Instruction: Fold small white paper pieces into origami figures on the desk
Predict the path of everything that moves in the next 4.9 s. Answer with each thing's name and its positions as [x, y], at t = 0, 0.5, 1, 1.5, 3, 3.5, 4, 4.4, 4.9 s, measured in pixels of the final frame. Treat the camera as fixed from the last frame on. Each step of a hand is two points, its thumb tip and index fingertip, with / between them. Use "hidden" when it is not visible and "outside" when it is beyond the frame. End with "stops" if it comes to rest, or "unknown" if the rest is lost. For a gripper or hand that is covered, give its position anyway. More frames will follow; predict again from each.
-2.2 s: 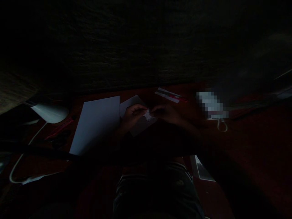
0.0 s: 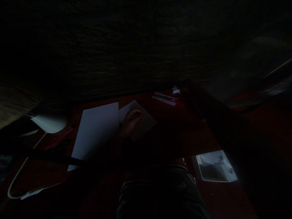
left hand: [143, 114]/[142, 114] [144, 115]/[143, 115] [144, 116]/[143, 116] [136, 111]/[137, 113] [150, 133]/[151, 115] [149, 131]/[151, 116] [134, 109]/[132, 106] [129, 107]/[128, 106] [129, 107]/[129, 107]

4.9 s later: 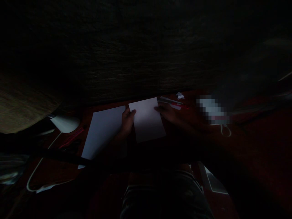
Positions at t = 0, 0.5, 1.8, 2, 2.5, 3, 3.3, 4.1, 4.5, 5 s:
small white paper square: [147, 120] [147, 120] [150, 121] [151, 120] [153, 120] [156, 119] [155, 122] [154, 124] stops
left hand: [136, 110]/[135, 110] [135, 108]/[135, 110] [138, 109]/[139, 112] [139, 109]/[140, 112] [138, 109]/[139, 108] [146, 122]/[145, 112] [146, 122]/[145, 111] [146, 125]/[146, 112] [149, 124]/[144, 111] [149, 124]/[145, 109]
right hand: [154, 108]/[155, 110] [154, 108]/[154, 110] [156, 104]/[156, 108] [157, 103]/[157, 108] [158, 102]/[156, 107] [157, 104]/[154, 104] [152, 110]/[150, 108] [153, 114]/[147, 115] [151, 116]/[146, 115] [152, 119]/[147, 118]

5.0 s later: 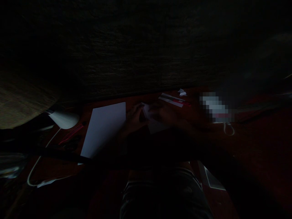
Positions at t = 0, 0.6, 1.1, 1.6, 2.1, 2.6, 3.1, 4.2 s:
left hand: [150, 122]/[146, 106] [149, 122]/[145, 110] [149, 123]/[145, 111] stops
right hand: [152, 116]/[148, 115] [153, 118]/[150, 119] [151, 122]/[150, 120] [152, 127]/[149, 119] [152, 127]/[149, 121] stops

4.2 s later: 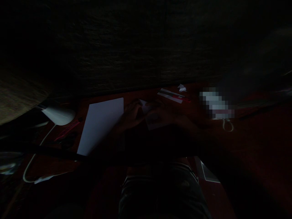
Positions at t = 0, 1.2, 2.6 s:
left hand: [145, 117]/[143, 108] [140, 114]/[142, 108] [143, 113]/[142, 108]

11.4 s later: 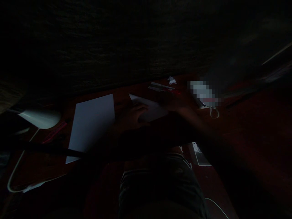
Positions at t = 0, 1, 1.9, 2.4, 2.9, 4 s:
small white paper square: [149, 108] [148, 107] [147, 106] [147, 105] [146, 104] [144, 103]
left hand: [149, 125]/[149, 112] [149, 120]/[149, 111] [146, 114]/[145, 110] [145, 110]/[142, 112] [145, 110]/[142, 112] [145, 109]/[145, 102]
right hand: [160, 104]/[157, 103] [163, 111]/[157, 110] [160, 109]/[159, 105] [155, 105]/[154, 98] [155, 106]/[155, 101] [149, 108]/[151, 94]

